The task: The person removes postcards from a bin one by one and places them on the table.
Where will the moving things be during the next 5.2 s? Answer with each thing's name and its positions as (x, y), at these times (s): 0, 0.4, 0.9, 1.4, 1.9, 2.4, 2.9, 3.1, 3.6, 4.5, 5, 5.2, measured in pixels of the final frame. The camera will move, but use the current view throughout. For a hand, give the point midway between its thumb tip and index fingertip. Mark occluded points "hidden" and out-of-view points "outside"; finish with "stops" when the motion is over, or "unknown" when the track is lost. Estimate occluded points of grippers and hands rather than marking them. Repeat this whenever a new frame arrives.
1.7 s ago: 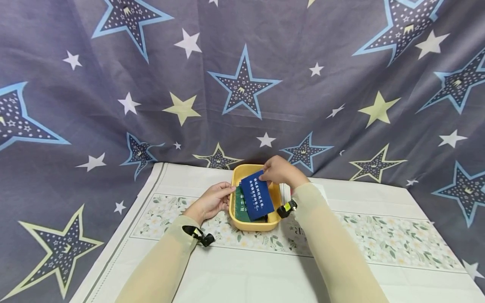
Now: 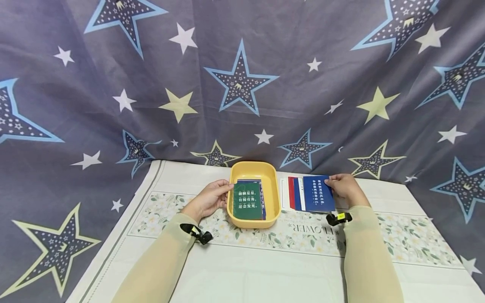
green postcard with white Chinese text: (247, 201) (247, 201) (247, 201) (247, 201) (247, 201) (247, 201) (247, 201) (247, 201) (249, 201) (265, 186) (296, 179) (302, 180)
right hand: (320, 182) (318, 185) (317, 188) (318, 188) (304, 175) (275, 172) (245, 178) (243, 186) (246, 193) (266, 170) (296, 164) (301, 165)

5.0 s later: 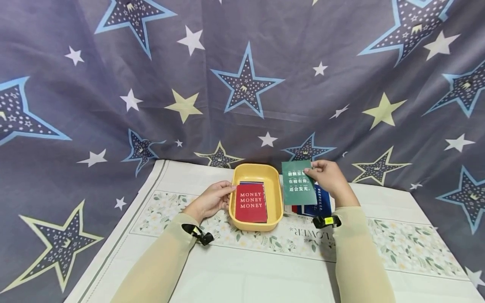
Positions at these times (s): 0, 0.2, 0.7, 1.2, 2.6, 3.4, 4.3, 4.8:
green postcard with white Chinese text: (299, 183) (305, 184) (322, 190) (324, 198) stops
right hand: (299, 167) (304, 169) (322, 178) (323, 186) (324, 189) (306, 178) (263, 181) (249, 190)

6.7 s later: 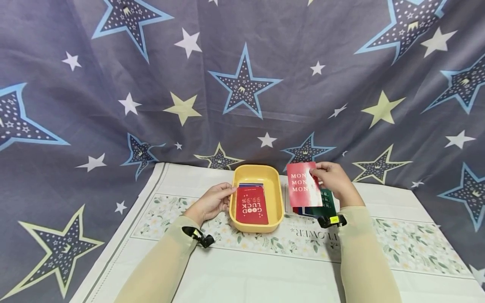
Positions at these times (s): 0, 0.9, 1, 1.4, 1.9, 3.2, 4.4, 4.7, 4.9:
red MONEY MONEY MONEY postcard: (305, 184) (321, 196) stops
right hand: (303, 169) (322, 186) (322, 188) (321, 192) (319, 180) (243, 178) (248, 192) (250, 193) (252, 186)

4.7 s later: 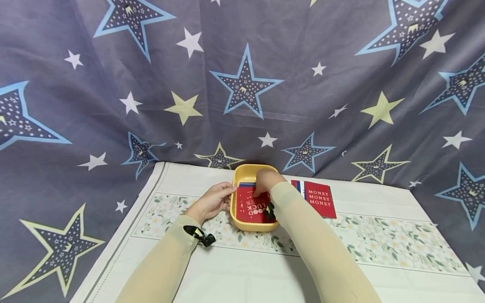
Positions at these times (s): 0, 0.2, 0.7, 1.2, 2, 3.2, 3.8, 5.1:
red GOOD LUCK postcard: (252, 205) (253, 204) (267, 188) (299, 184) (326, 192) (322, 197) stops
right hand: (251, 193) (252, 186) (266, 172) (295, 169) (322, 179) (322, 184) (291, 173) (246, 190)

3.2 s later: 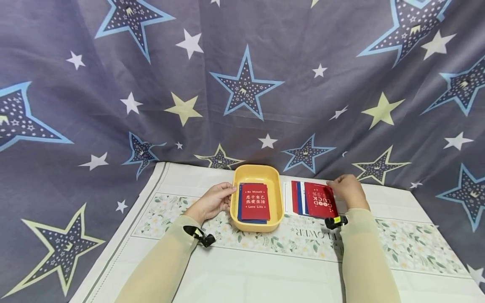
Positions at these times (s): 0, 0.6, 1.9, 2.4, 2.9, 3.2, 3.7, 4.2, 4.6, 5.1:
red Be Myself Love Life postcard: (255, 201) (255, 201) (254, 203) (254, 202) (261, 193) (274, 193) (291, 189) (309, 187) (323, 192) (325, 198)
right hand: (323, 186) (291, 175) (245, 191) (250, 189) (258, 176) (271, 179) (289, 175) (307, 175) (322, 180) (325, 188)

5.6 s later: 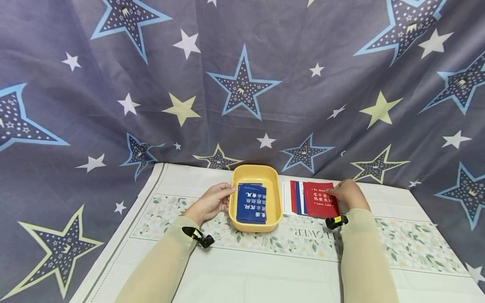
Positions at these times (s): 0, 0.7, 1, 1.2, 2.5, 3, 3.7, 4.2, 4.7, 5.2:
blue postcard with large white Chinese text: (252, 205) (252, 205) (252, 205) (252, 205) (252, 205) (246, 203) (247, 202) (249, 191) (264, 181) (294, 177)
right hand: (325, 194) (323, 189) (315, 180) (304, 176) (246, 179) (249, 190) (247, 191) (250, 176) (267, 170) (297, 167)

